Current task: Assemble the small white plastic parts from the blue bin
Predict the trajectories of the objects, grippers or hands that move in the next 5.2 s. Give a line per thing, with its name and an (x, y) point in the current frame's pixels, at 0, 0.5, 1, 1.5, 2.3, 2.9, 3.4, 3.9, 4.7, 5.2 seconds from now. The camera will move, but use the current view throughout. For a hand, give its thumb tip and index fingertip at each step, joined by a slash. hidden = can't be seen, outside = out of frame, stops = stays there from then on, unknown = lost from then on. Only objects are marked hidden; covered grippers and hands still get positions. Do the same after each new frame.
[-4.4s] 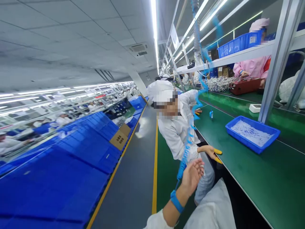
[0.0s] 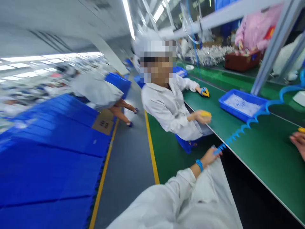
left hand: (222, 151)/(223, 153) (200, 142)/(206, 140) (201, 141)/(208, 140) (202, 141)/(207, 139) (206, 143)/(212, 141) (206, 143)/(210, 140) (207, 144)/(212, 141) (206, 140)/(213, 138) (217, 155)/(219, 158) (219, 158)/(219, 161)

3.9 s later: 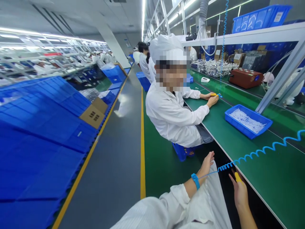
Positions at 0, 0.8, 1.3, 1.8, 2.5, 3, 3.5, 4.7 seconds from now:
left hand: (211, 152)/(216, 150) (220, 169)/(221, 172) (220, 172)/(220, 176) (219, 167)/(221, 167) (221, 174)/(222, 175) (225, 187)/(226, 179) (227, 185)/(225, 180) (228, 184)/(228, 183)
right hand: (236, 175)/(235, 168) (236, 187)/(234, 185) (237, 187)/(234, 184) (236, 185)/(236, 178) (236, 187)/(232, 185) (230, 188)/(225, 183) (231, 187)/(224, 182) unknown

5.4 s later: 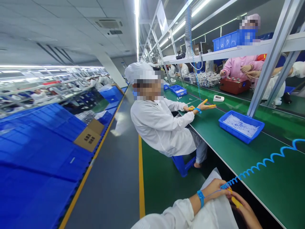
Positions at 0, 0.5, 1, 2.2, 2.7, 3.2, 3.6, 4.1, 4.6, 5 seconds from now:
left hand: (231, 196)/(231, 191) (232, 195)/(231, 193) (231, 191)/(231, 190) (178, 133)/(176, 132) (177, 126)/(176, 124) (179, 129)/(178, 127) (178, 132)/(178, 131) (176, 131)/(176, 130) unknown

